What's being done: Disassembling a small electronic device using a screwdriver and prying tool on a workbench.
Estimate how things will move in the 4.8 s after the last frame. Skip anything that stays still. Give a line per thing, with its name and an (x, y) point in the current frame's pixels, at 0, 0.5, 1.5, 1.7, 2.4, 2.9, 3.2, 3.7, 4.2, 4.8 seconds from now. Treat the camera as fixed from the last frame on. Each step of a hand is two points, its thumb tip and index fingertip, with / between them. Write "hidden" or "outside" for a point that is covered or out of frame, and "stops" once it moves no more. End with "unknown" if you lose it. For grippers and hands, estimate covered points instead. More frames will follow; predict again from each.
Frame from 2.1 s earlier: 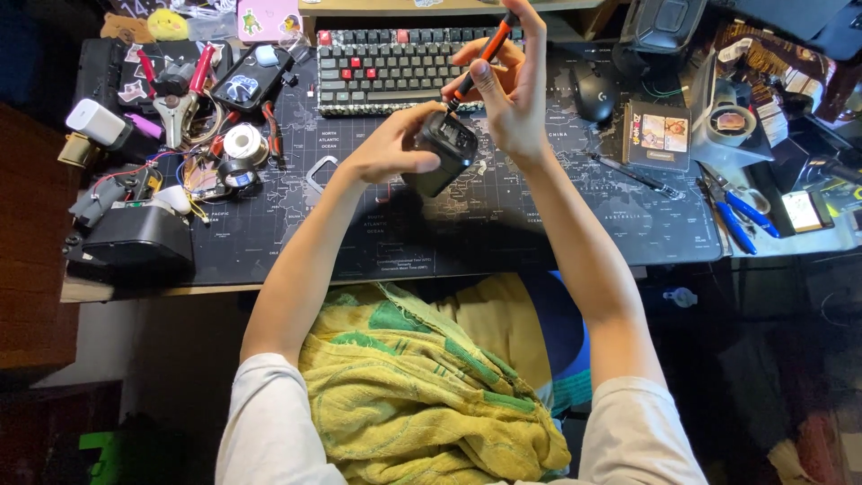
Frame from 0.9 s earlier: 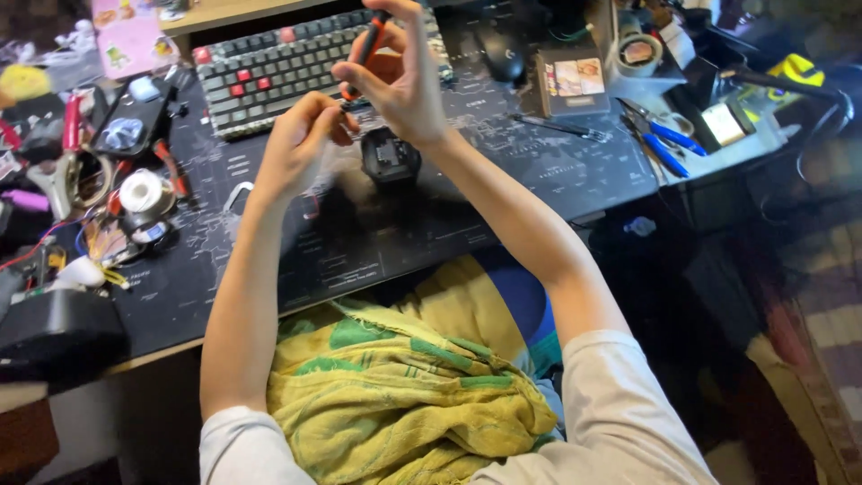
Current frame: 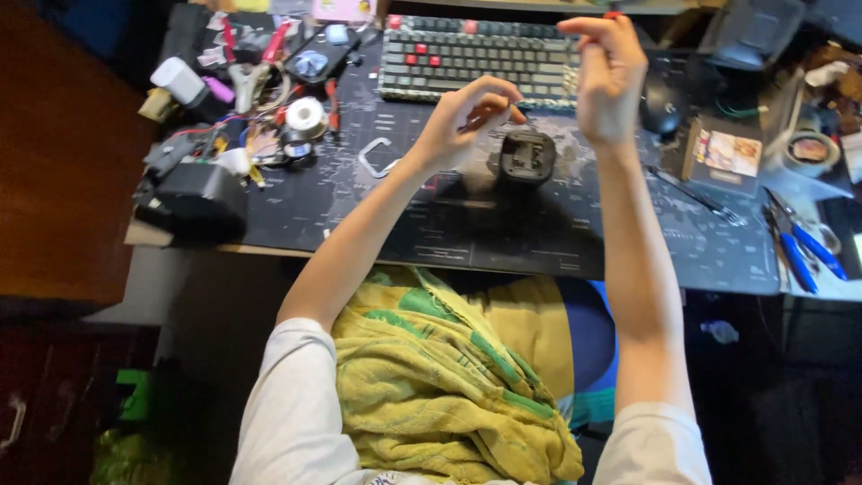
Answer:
small black boxy electronic device: (525, 159) (525, 159) (527, 162) (517, 174) (521, 178) (524, 178) (520, 179) (515, 188) (506, 170) (505, 174)
orange and black screwdriver: (613, 19) (596, 58) (568, 121) (559, 136) (572, 166) (571, 164) (568, 168) (566, 121) (559, 141) (568, 129)
left hand: (509, 116)/(521, 105) (514, 133)/(524, 129) (485, 124)/(482, 124) (470, 158)/(471, 151) (508, 194)/(521, 154) (509, 188)/(519, 158) (502, 178)/(516, 154) (502, 217)/(505, 155) (499, 205)/(505, 135) (472, 145)/(480, 137)
right hand: (593, 39)/(567, 27) (579, 41)/(555, 32) (520, 201)/(525, 132) (512, 205)/(524, 145) (511, 200)/(529, 164) (515, 197)/(527, 163) (517, 195)/(526, 165) (563, 143)/(548, 115) (549, 141)/(538, 115) (556, 132)/(552, 97)

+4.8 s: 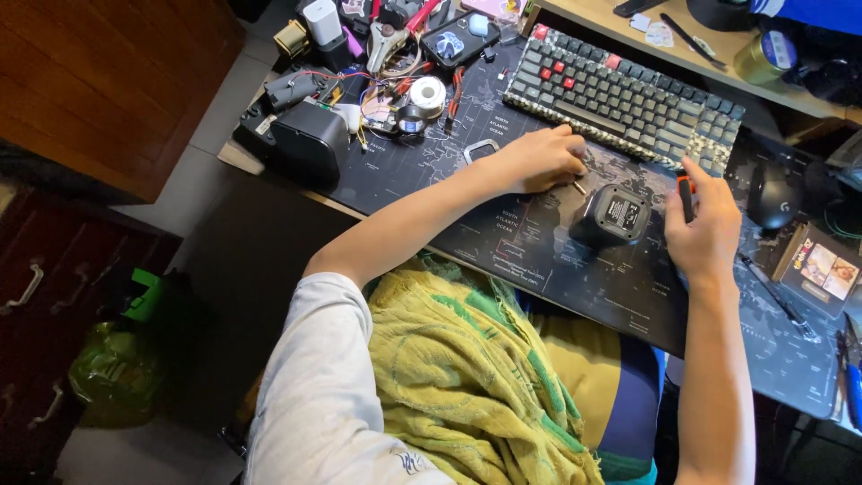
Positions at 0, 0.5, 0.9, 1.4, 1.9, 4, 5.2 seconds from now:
orange and black screwdriver: (686, 195) (691, 195) (695, 189) (695, 149) (651, 142) (606, 182) (606, 182)
left hand: (577, 178)/(586, 172) (578, 182)/(594, 186) (581, 182)/(589, 182) (584, 168)/(618, 156) (597, 154)/(606, 147) (582, 163)/(601, 143) (592, 152)/(594, 143)
right hand: (671, 195)/(683, 160) (673, 191)/(689, 159) (677, 185)/(702, 154) (669, 135)/(707, 126) (645, 136)/(673, 128) outside (635, 468)/(670, 455)

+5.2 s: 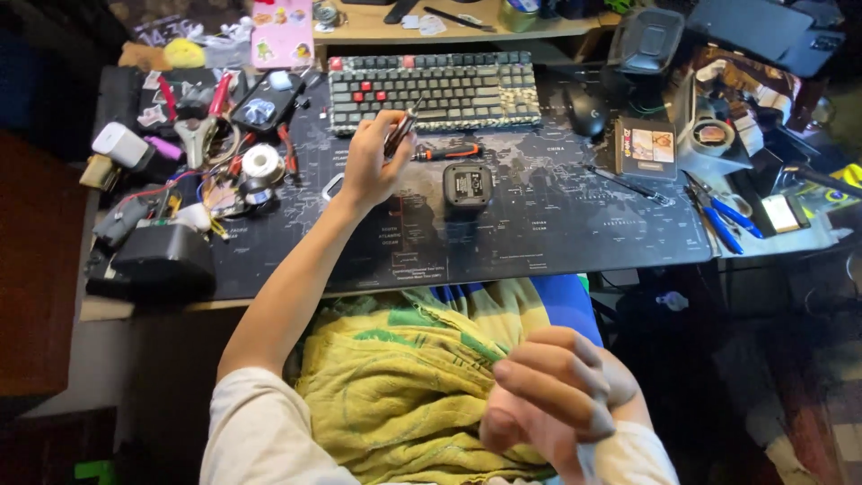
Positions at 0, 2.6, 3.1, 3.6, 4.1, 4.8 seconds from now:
red and silver precision screwdriver: (400, 133) (405, 140) (403, 141) (402, 138) (418, 138) (425, 168)
left hand: (413, 137)/(411, 129) (417, 140)/(412, 129) (416, 139)/(410, 130) (414, 138)/(413, 132) (425, 142)/(427, 126) (434, 172)/(434, 150)

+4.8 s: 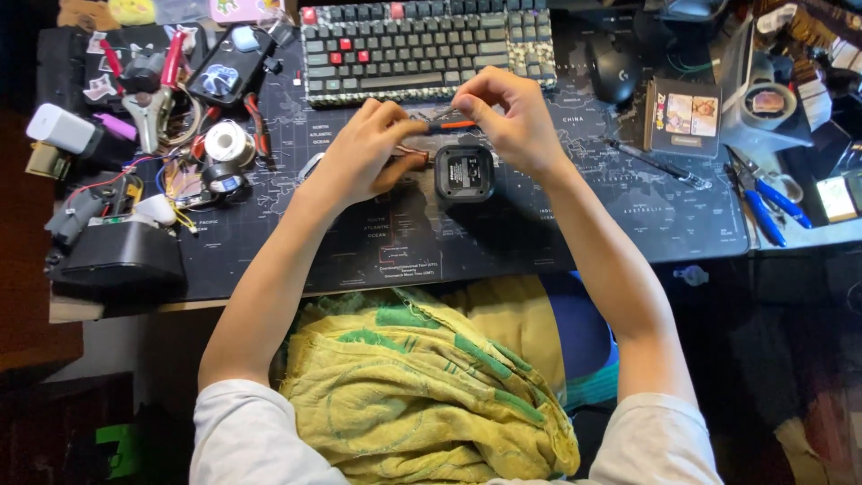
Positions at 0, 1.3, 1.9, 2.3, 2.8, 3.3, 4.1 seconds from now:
left hand: (424, 157)/(424, 130) (437, 138)/(438, 139) (455, 134)/(452, 135) (448, 137)/(455, 140) (448, 142)/(455, 141) (457, 139)/(465, 145) (451, 141)/(457, 144)
right hand: (457, 99)/(457, 106) (478, 85)/(453, 93) (474, 198)/(445, 148) (476, 218)/(441, 154) (477, 215)/(441, 151) (478, 211)/(447, 151) (472, 219)/(441, 163)

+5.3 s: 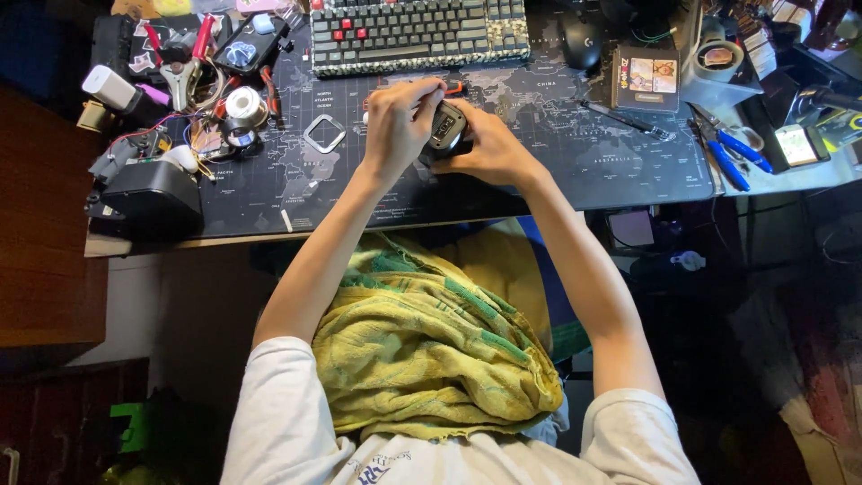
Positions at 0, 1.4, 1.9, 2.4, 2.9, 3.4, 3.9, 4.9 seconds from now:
small black boxy electronic device: (446, 131) (433, 115) (430, 125) (425, 140) stops
red and black handled pliers: (268, 89) (268, 89) (268, 89) (268, 89) (268, 89) (248, 62) (225, 32) (180, 28)
left hand: (441, 92)/(445, 85) (447, 100)/(444, 91) (442, 167)/(424, 101) (396, 149)/(385, 113) (300, 100)/(256, 97) (253, 70)/(248, 77) (210, 6)/(202, 22) (79, 19)/(111, 17)
right hand: (431, 170)/(433, 114) (438, 83)/(442, 81) (449, 86)/(453, 86) (436, 115)/(439, 113) (427, 120)/(436, 88) (444, 121)/(456, 74) (462, 115)/(471, 65) (351, 193)/(348, 165)

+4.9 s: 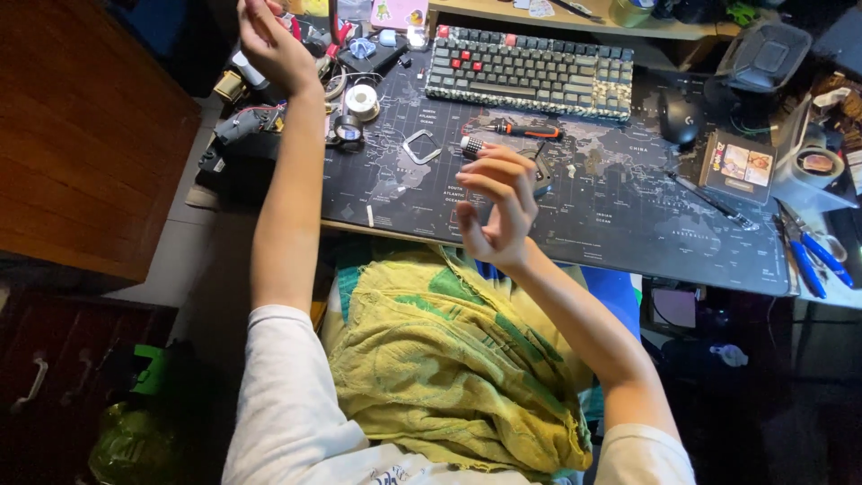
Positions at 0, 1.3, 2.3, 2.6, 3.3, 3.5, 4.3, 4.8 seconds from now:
small black boxy electronic device: (536, 178) (536, 178) (542, 171) (539, 171) (526, 163) (527, 165) (538, 154) (546, 136)
red and black handled pliers: (331, 30) (621, 113) (579, 172) (578, 171) (579, 170) (580, 169) (606, 160) (649, 167)
left hand: (255, 5)/(277, 9) (538, 147)/(555, 130) (549, 146)/(552, 143) (559, 198)/(553, 139) (542, 192)/(552, 140) (542, 194)/(552, 139) (545, 181)/(559, 129) (551, 171)/(570, 105)
right hand: (464, 206)/(465, 181) (613, 132)/(633, 139) (570, 191)/(594, 204) (570, 189)/(598, 202) (576, 188)/(606, 201) (579, 187)/(607, 199) (600, 169)/(626, 181) (555, 124)/(564, 114)

